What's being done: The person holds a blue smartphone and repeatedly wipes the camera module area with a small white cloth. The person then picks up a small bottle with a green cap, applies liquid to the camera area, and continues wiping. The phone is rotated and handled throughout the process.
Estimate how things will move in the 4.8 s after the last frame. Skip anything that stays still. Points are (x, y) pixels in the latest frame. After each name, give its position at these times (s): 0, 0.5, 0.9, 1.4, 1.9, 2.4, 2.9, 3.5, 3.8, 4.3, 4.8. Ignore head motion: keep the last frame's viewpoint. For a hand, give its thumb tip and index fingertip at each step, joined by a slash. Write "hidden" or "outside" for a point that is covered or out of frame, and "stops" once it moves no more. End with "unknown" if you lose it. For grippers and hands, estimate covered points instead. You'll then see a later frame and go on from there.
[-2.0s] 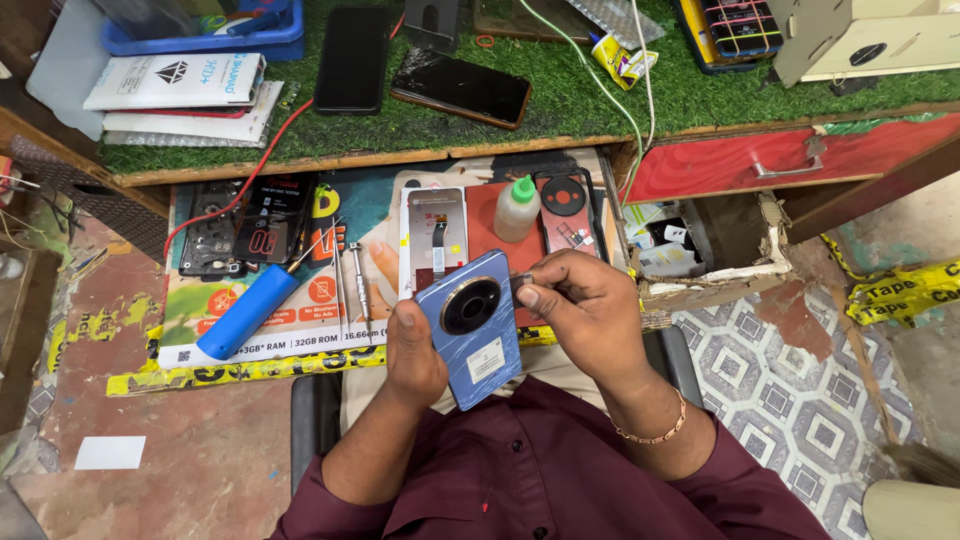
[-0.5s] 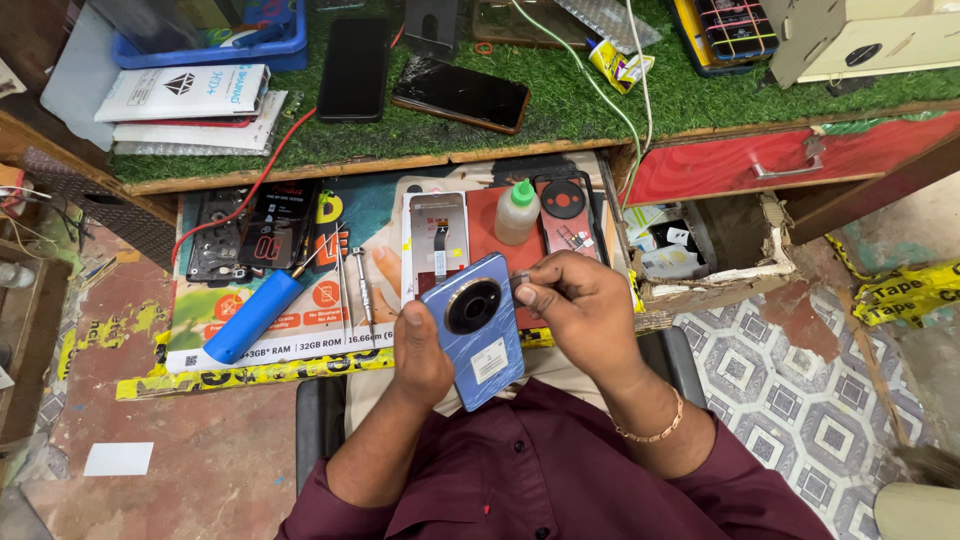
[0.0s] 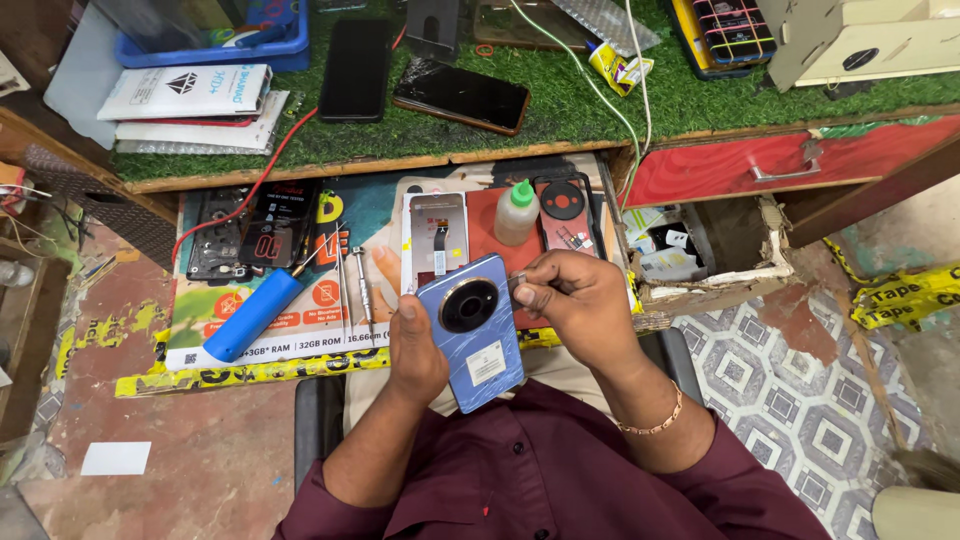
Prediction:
left hand: (403, 301)/(467, 278) (410, 298)/(469, 280) (403, 293)/(462, 278) (414, 296)/(477, 281) (406, 291)/(474, 288) (414, 296)/(477, 279) (398, 288)/(464, 266) (393, 279)/(472, 269) (388, 276)/(467, 261) (404, 292)/(474, 276) (400, 284)/(486, 276)

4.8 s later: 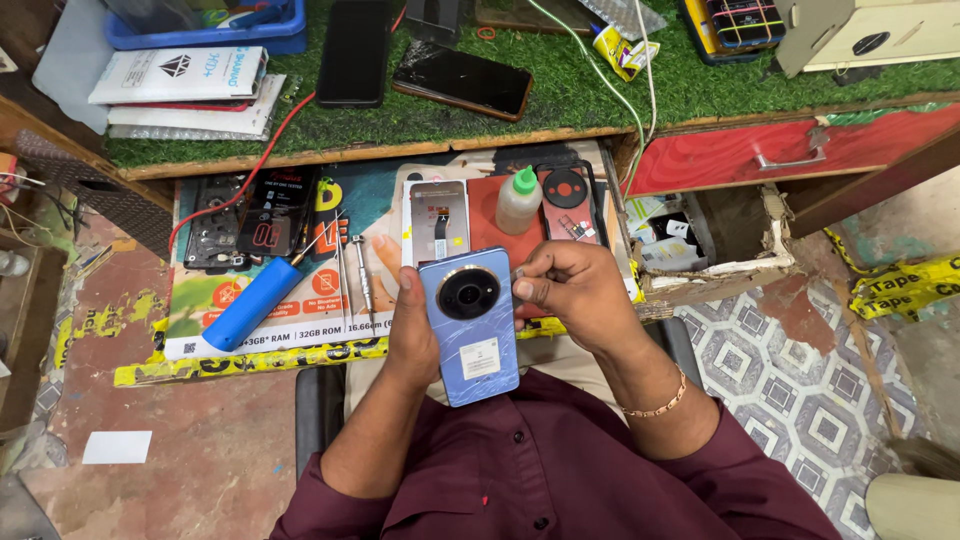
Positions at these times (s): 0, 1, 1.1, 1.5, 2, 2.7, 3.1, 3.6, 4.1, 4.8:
blue smartphone: (471, 327) (469, 314) (465, 309) (470, 309) (469, 314) (464, 309) (465, 310) (457, 305) stops
small thin metal pry tool: (516, 274) (510, 267) (505, 270) (506, 271) (509, 274) (503, 268) (500, 273) stops
left hand: (400, 273)/(488, 267) (387, 265)/(483, 256) (383, 263)/(479, 253) (395, 277)/(475, 259) (392, 269)/(475, 253) (385, 261)/(479, 246) (386, 270)/(469, 247) (368, 265)/(463, 246) stops
right hand: (518, 285)/(526, 282) (511, 280)/(520, 276) (508, 283)/(517, 279) (505, 281)/(517, 279) (513, 283)/(521, 286) (506, 280)/(510, 279) (500, 284)/(516, 286) (498, 292)/(510, 296) stops

